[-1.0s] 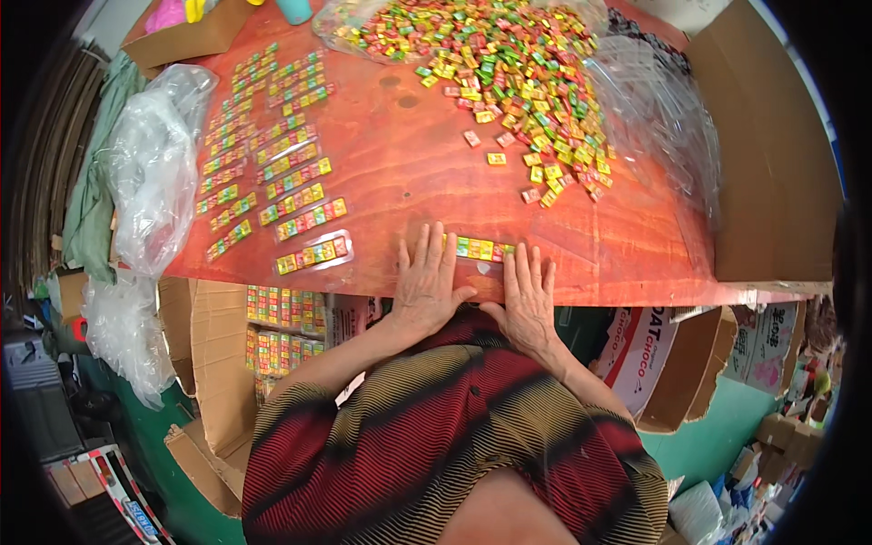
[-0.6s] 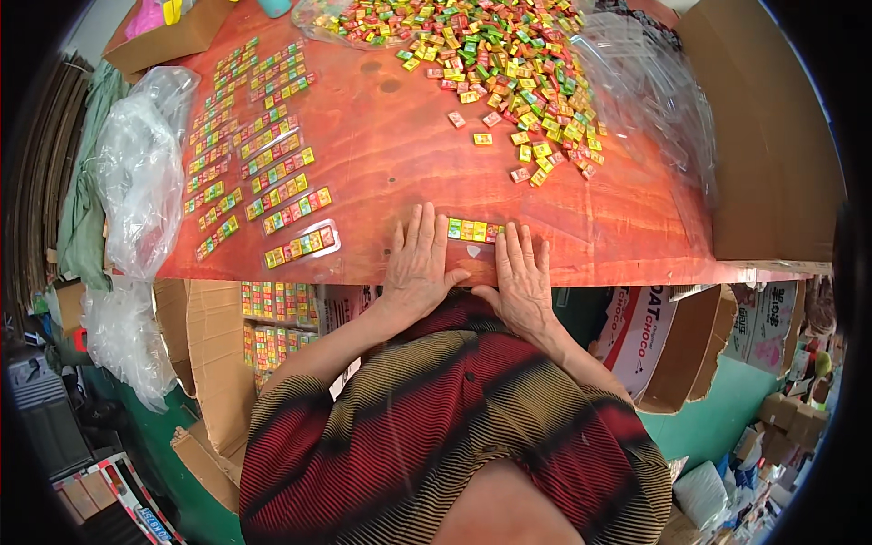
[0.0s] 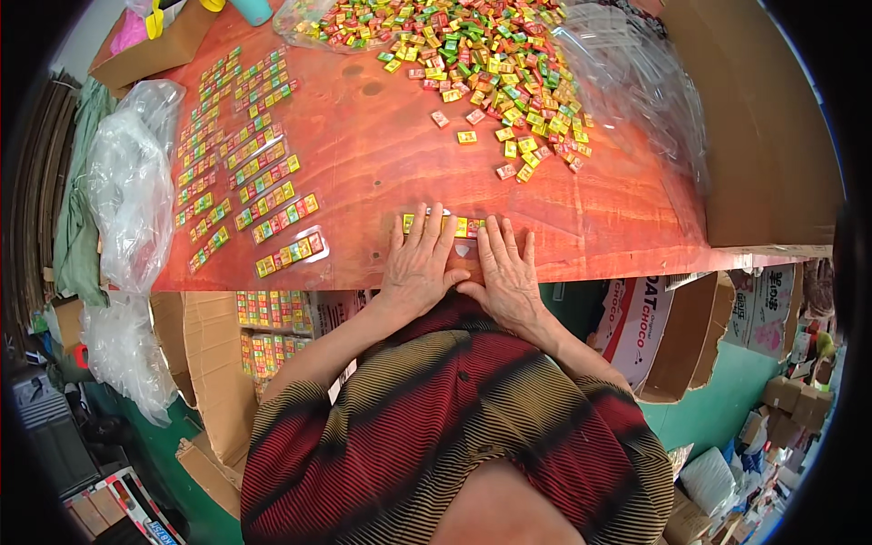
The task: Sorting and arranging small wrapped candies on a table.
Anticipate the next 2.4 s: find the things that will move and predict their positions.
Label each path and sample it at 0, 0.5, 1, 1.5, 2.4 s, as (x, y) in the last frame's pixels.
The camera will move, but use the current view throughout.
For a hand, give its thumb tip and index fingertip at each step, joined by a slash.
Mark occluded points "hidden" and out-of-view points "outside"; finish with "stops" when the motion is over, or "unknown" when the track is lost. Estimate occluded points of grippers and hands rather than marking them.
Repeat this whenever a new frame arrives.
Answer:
clear blister pack filled with candies: (446, 226) (366, 164) (357, 158) stops
yellow wrapped candy: (467, 136) (467, 136) (467, 136) (466, 157) (475, 170)
left hand: (469, 278)/(452, 219) (384, 182)/(365, 153) (459, 187)/(460, 162) (464, 161)/(468, 143) (476, 187)/(474, 156)

